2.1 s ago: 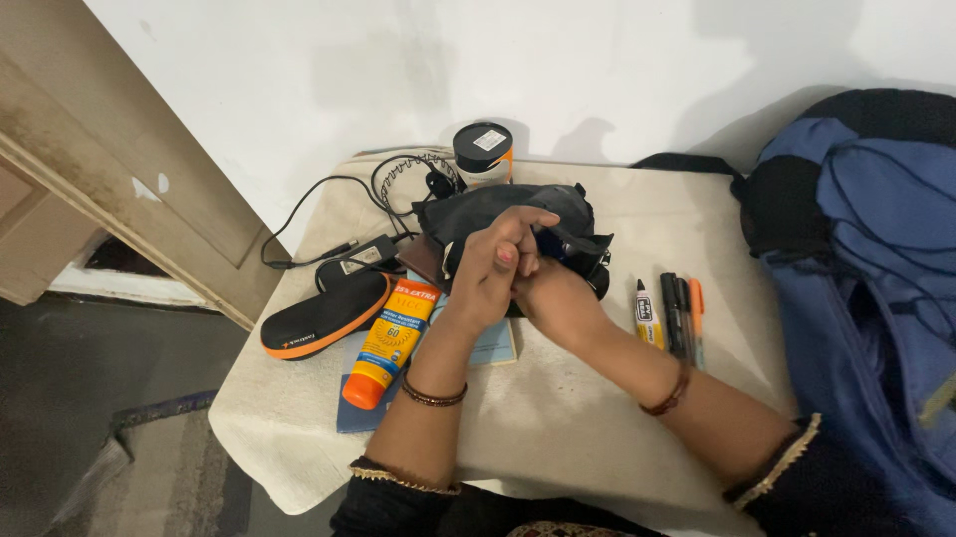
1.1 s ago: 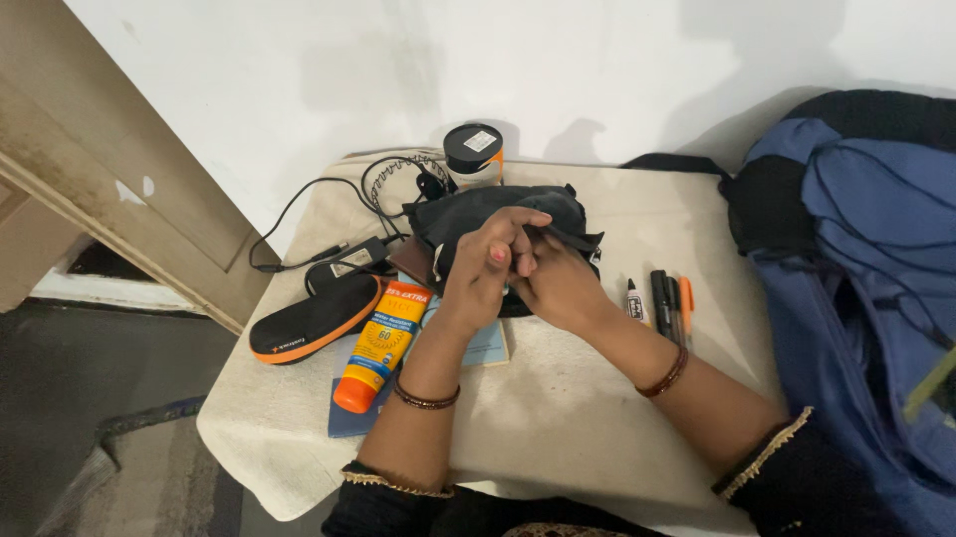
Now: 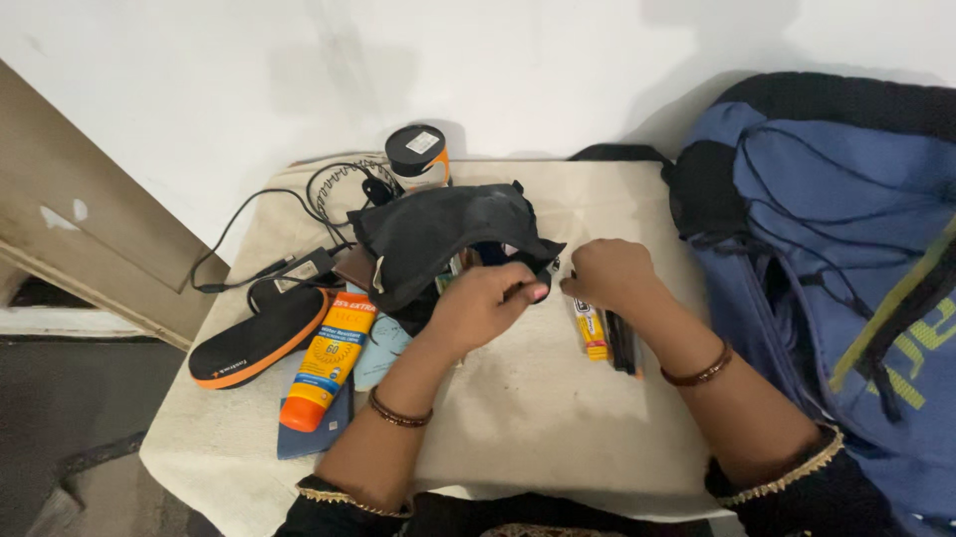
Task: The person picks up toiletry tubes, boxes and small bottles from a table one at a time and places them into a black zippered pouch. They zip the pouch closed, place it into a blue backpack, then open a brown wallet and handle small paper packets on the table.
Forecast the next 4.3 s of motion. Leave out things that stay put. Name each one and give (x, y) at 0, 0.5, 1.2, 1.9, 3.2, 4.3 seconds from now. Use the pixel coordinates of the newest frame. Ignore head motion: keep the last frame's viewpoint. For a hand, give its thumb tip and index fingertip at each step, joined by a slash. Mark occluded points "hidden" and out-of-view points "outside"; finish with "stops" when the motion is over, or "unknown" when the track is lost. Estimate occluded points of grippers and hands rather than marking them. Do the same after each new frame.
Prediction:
small yellow and white sealant tube: (590, 328) (526, 285) (547, 281) (574, 292) (566, 312) (561, 275)
left hand: (542, 291)/(528, 291) (542, 284)/(528, 280) (546, 286)/(539, 275) (557, 320)/(567, 325) (532, 289)/(555, 291) (530, 283)/(550, 266)
right hand: (564, 287)/(588, 282) (528, 248)/(549, 255) (546, 262)/(559, 262) (564, 294)/(581, 303) (556, 314)/(545, 337) (554, 307)/(555, 308)

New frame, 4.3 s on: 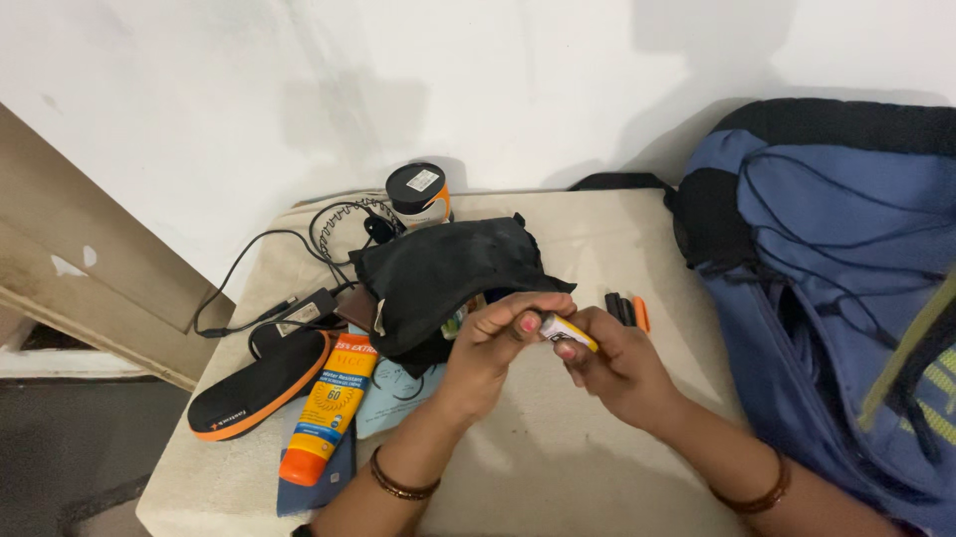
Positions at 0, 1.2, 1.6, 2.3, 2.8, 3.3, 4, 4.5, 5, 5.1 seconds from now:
small yellow and white sealant tube: (565, 331) (594, 317) (606, 317) (572, 323) (558, 294) (525, 330) (510, 310) hidden hidden hidden
left hand: (535, 321)/(555, 303) (546, 340)/(539, 316) (563, 361)/(542, 331) (517, 294)/(520, 336) (465, 264)/(450, 286) (478, 295)/(470, 282) (465, 269)/(455, 253) (477, 277)/(467, 262) stops
right hand: (562, 345)/(563, 344) (631, 284)/(619, 285) (620, 282)/(625, 285) (599, 322)/(608, 307) (582, 315)/(588, 297) (554, 347)/(558, 338) (529, 350)/(509, 337) (498, 300)/(495, 295) (592, 292)/(632, 297) (591, 298)/(628, 294)

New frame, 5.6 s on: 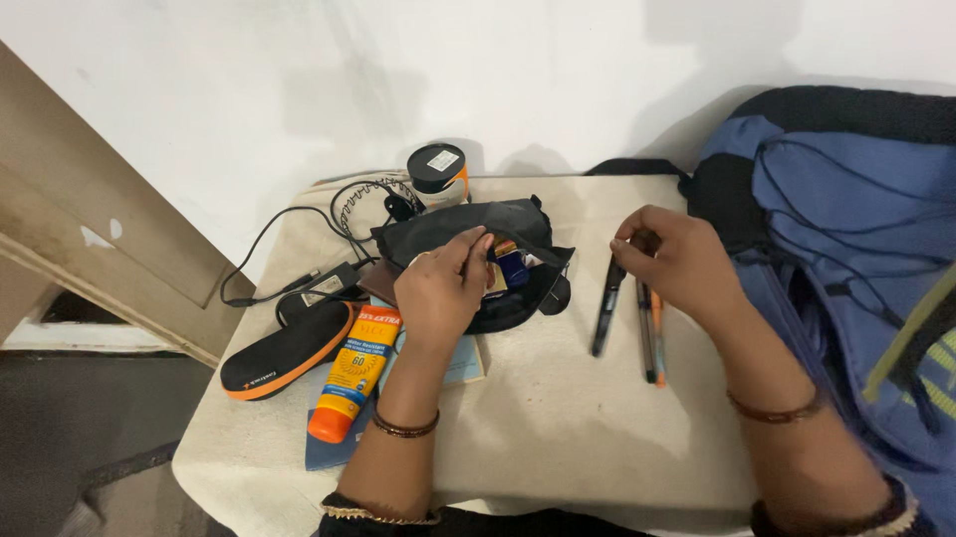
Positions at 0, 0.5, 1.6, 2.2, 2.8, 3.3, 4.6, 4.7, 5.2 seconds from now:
black marker: (608, 304) (535, 255) hidden hidden hidden hidden hidden hidden hidden
black-capped pen: (647, 331) (647, 331) (647, 331) (647, 331) (662, 339) (677, 336) hidden hidden hidden
orange-capped pen: (659, 334) (659, 334) (659, 334) (659, 334) (659, 334) (659, 334) (659, 334) (659, 334) (649, 278)
left hand: (488, 241)/(483, 230) (480, 239)/(481, 217) (500, 252)/(497, 218) (519, 267)/(520, 234) (512, 309)/(503, 285) (515, 273)/(520, 249) (528, 286)/(531, 244) (524, 283)/(529, 245) (505, 276)/(519, 236)
right hand: (620, 252)/(627, 249) (560, 272)/(567, 265) (540, 298)/(529, 278) (640, 266)/(666, 270) (622, 293)/(643, 278) (609, 285)/(624, 272) (555, 278)/(543, 263) (548, 272)/(562, 267) (632, 305)/(654, 289)

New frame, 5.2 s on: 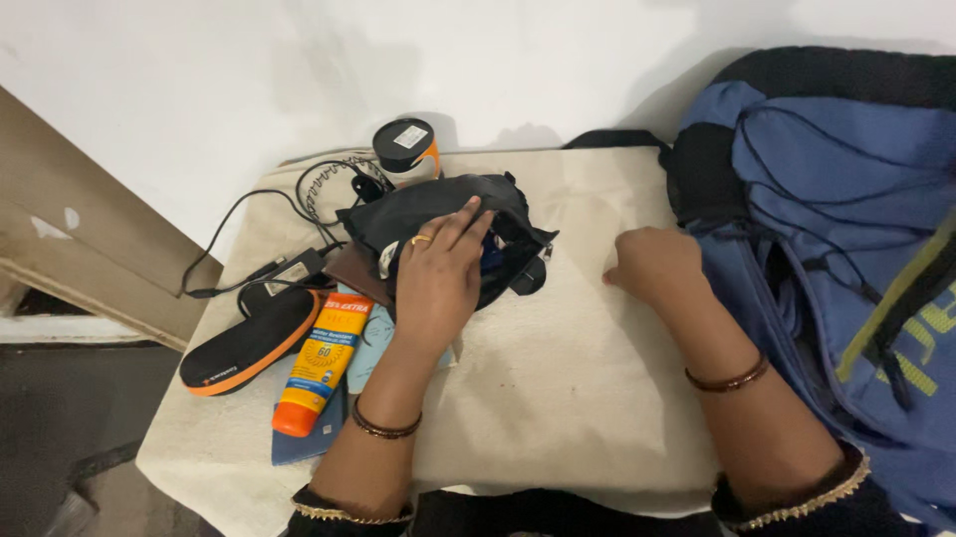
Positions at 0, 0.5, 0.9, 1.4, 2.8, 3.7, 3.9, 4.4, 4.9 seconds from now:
black zippered pouch: (442, 227) (441, 230) (440, 230) (441, 226) (473, 224) (549, 294) stops
orange-capped pen: (612, 254) (587, 199) (456, 288) (445, 263) hidden hidden hidden hidden hidden
left hand: (476, 255)/(488, 212) (460, 250)/(477, 220) (456, 245)/(462, 201) (456, 245)/(465, 204) (384, 213)/(357, 187) (458, 254)/(455, 228) (468, 244)/(451, 206) (683, 405)/(655, 389) (656, 389)/(641, 383)
right hand: (610, 280)/(633, 263) (601, 209)/(619, 205) (511, 301)/(522, 298) (500, 290)/(500, 275) (553, 176)/(554, 179) (683, 350)/(656, 341) (680, 373)/(666, 340) (672, 373)/(662, 362) (667, 384)/(664, 369)

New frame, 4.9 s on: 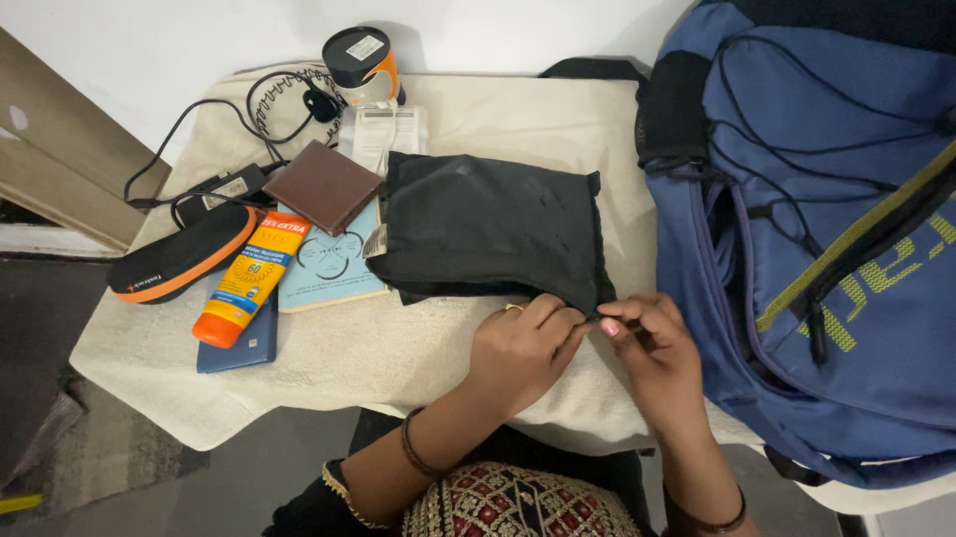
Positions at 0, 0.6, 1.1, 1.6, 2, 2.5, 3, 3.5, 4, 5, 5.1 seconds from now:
black zippered pouch: (493, 234) (493, 235) (499, 236) (503, 236) (500, 239) (486, 224) (521, 320) (523, 313) (526, 308) (522, 319) (523, 318)
left hand: (587, 329)/(573, 323) (556, 332)/(545, 331) (456, 308)/(447, 305) (364, 296)/(354, 296) (377, 304)/(370, 281) (361, 269)/(365, 246) (404, 236)/(394, 224) (506, 352)/(491, 275) (524, 374)/(495, 282) (501, 364)/(480, 286) (501, 364)/(481, 288)
right hand: (604, 327)/(603, 312) (613, 322)/(609, 315) (620, 317)/(618, 307) (631, 310)/(628, 308) (610, 327)/(626, 284) (635, 240)/(631, 218) (672, 191)/(701, 197) (517, 335)/(518, 279) (501, 351)/(514, 281) (619, 358)/(666, 311) (621, 345)/(658, 309)

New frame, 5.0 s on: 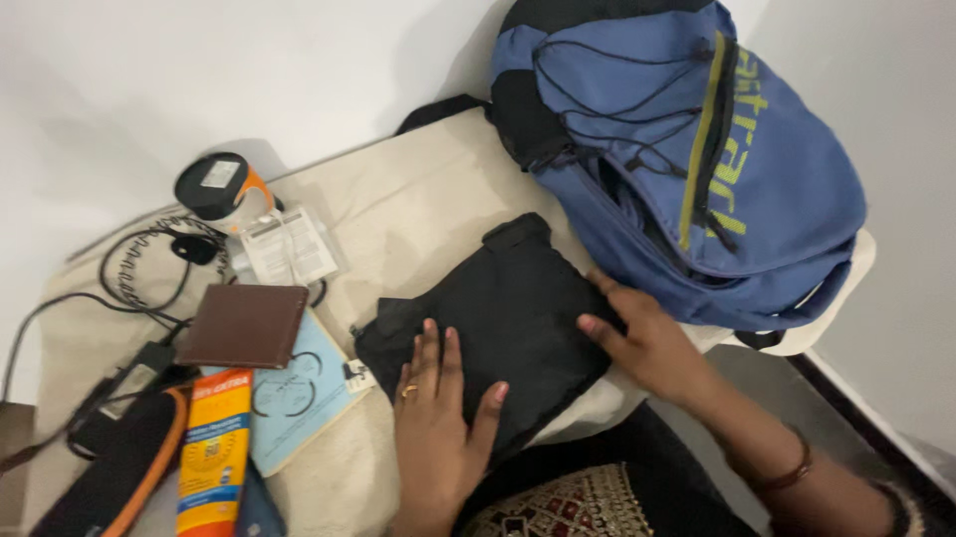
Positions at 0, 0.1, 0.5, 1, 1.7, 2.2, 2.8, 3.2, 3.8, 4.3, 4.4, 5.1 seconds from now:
black zippered pouch: (493, 340) (493, 339) (484, 339) (493, 340) (488, 315) (556, 347) (755, 317) (789, 377) (916, 381) (938, 361) (916, 352) (824, 344)
blue backpack: (680, 157) (680, 157) (680, 157) (680, 157) (680, 157) (680, 157) (680, 157) (680, 157) (674, 142) (689, 136) (705, 134) (654, 136)
left hand: (500, 387)/(444, 331) (500, 387)/(445, 332) (497, 387)/(446, 335) (493, 390)/(443, 335) (483, 383)/(432, 327) (527, 366)/(514, 310) (737, 214)/(707, 206) (790, 286)/(731, 255) (685, 280)/(704, 224) (680, 187)/(701, 162) (693, 121)/(719, 87) (625, 241)/(636, 175)
right hand: (585, 327)/(595, 271) (580, 316)/(588, 274) (574, 331)/(567, 317) (637, 297)/(569, 313) (570, 292)/(519, 288) (636, 299)/(574, 294) (863, 351)/(784, 297) outside/(911, 321) outside outside outside outside/(885, 308)

